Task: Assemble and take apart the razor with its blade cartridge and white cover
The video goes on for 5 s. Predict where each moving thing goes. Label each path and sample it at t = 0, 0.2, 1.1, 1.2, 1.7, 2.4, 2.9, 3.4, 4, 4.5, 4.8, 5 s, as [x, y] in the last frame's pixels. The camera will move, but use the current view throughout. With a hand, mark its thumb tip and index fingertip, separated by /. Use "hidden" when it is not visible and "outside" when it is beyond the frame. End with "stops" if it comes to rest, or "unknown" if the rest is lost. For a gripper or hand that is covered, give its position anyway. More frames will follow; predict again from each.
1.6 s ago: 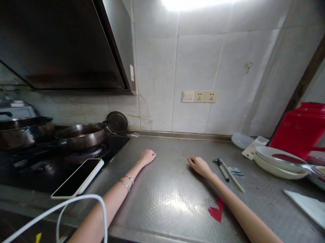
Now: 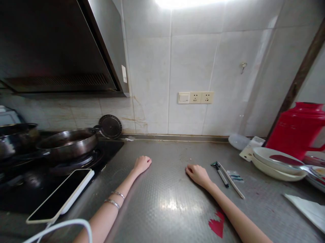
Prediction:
black and silver razor handle: [222, 176] [222, 176] [222, 176] [222, 176] [222, 175] [199, 168] [180, 169] [161, 169] [162, 171] [163, 171] [162, 173] [161, 175]
white toothbrush: [231, 180] [231, 180] [231, 180] [231, 180] [231, 180] [231, 180] [231, 180] [231, 180] [231, 180] [238, 189] [225, 191] [198, 186]
dark razor blade cartridge: [214, 164] [214, 164] [214, 164] [214, 164] [214, 163] [192, 155] [174, 158] [159, 155] [162, 158] stops
left hand: [151, 160]/[150, 164] [151, 160]/[149, 164] [151, 160]/[149, 165] [151, 160]/[149, 165] [151, 160]/[150, 165] [171, 163]/[169, 170] [183, 168]/[178, 177] [163, 166]/[160, 169] [165, 168]/[161, 167] [163, 169]/[161, 171] [166, 168]/[161, 170] [164, 166]/[160, 171]
right hand: [187, 168]/[190, 174] [187, 168]/[190, 174] [227, 180]/[230, 183] [225, 179]/[229, 183] [224, 183]/[227, 184] [202, 176]/[206, 182] [184, 180]/[186, 183] [208, 179]/[213, 186] [237, 185]/[242, 191] [236, 190]/[241, 197] [221, 185]/[225, 192] [197, 181]/[200, 186]

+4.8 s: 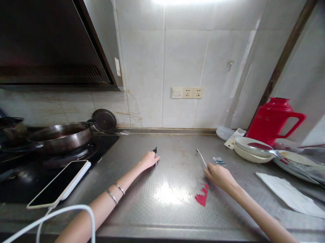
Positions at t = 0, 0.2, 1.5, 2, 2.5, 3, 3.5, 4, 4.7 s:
white toothbrush: [204, 163] [184, 161] [168, 164] stops
clear case of teal blade cartridges: [219, 161] [219, 161] [219, 161] [207, 159] [196, 157] [187, 156] [177, 156] [171, 157] [172, 158]
left hand: [160, 157]/[155, 160] [158, 155]/[154, 160] [154, 146]/[151, 153] [167, 144]/[163, 151] [174, 148]/[171, 152] [186, 166]/[182, 154] [179, 162]/[175, 154] [173, 161]/[168, 156] [174, 162]/[170, 156]
right hand: [206, 168]/[210, 173] [187, 166]/[189, 170] [221, 161]/[211, 153] unknown

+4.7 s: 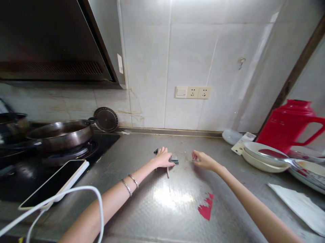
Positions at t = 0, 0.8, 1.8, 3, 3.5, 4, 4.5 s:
left hand: [176, 165]/[171, 159] [157, 155]/[153, 160] [162, 158]/[159, 160] [151, 150]/[150, 154] [144, 149]/[143, 152] [144, 149]/[143, 152] [161, 153]/[155, 157]
right hand: [196, 162]/[194, 159] [192, 155]/[194, 160] stops

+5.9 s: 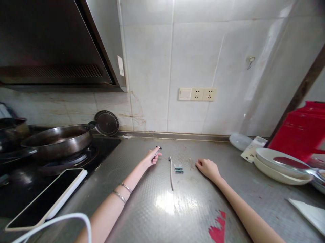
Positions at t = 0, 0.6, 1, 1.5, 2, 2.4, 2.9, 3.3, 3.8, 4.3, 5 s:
black and silver razor handle: [155, 155] [155, 157] [158, 153] [165, 151] [163, 149] [160, 146] [160, 149] [161, 149] [162, 149] [167, 142] [168, 147]
white toothbrush: [171, 173] [171, 173] [171, 173] [171, 173] [171, 173] [171, 173] [171, 173] [171, 172] [171, 167] [187, 132] [181, 143]
dark razor blade cartridge: [159, 148] [159, 151] [162, 143] [168, 145] [168, 143] [163, 154] stops
left hand: [159, 147]/[162, 155] [158, 148]/[159, 157] [161, 145]/[161, 155] [167, 148]/[165, 159] [164, 145]/[163, 156] [161, 142]/[162, 152] [162, 142]/[164, 152] [162, 144]/[165, 151] [167, 145]/[166, 148] [171, 149]/[168, 145] [173, 151]/[168, 149]
right hand: [198, 162]/[201, 168] [198, 162]/[201, 168] [197, 160]/[200, 166] [170, 145]/[167, 147] [169, 144]/[167, 148] [164, 154]/[162, 154] [171, 161]/[172, 165] [171, 172]/[174, 177] [174, 170]/[174, 173] [195, 138]/[193, 141] [195, 146]/[187, 143]

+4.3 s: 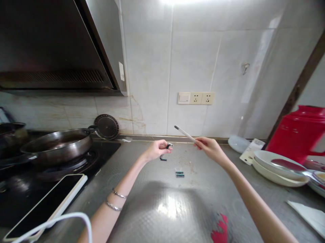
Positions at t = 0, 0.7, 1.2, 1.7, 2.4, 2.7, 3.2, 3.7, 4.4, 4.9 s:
black and silver razor handle: [168, 146] [169, 151] [170, 152] stops
white toothbrush: [188, 136] [182, 147] [181, 147] [182, 148] [181, 150] [182, 149] [184, 147] [185, 148] [185, 147] [182, 150]
left hand: [172, 153]/[169, 149] [174, 155]/[169, 153] [175, 158]/[170, 155] [176, 158]/[172, 155] [176, 158]/[173, 156] [176, 158]/[173, 156] stops
right hand: [195, 142]/[193, 145] [196, 150]/[188, 147] [194, 148]/[186, 145] [195, 149]/[188, 146] stops

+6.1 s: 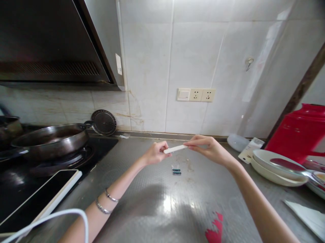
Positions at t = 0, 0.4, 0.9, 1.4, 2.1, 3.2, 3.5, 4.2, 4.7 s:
white toothbrush: [178, 148] [178, 149] [181, 146] [182, 145] [183, 143] [180, 145] [186, 144] [185, 146] [181, 147]

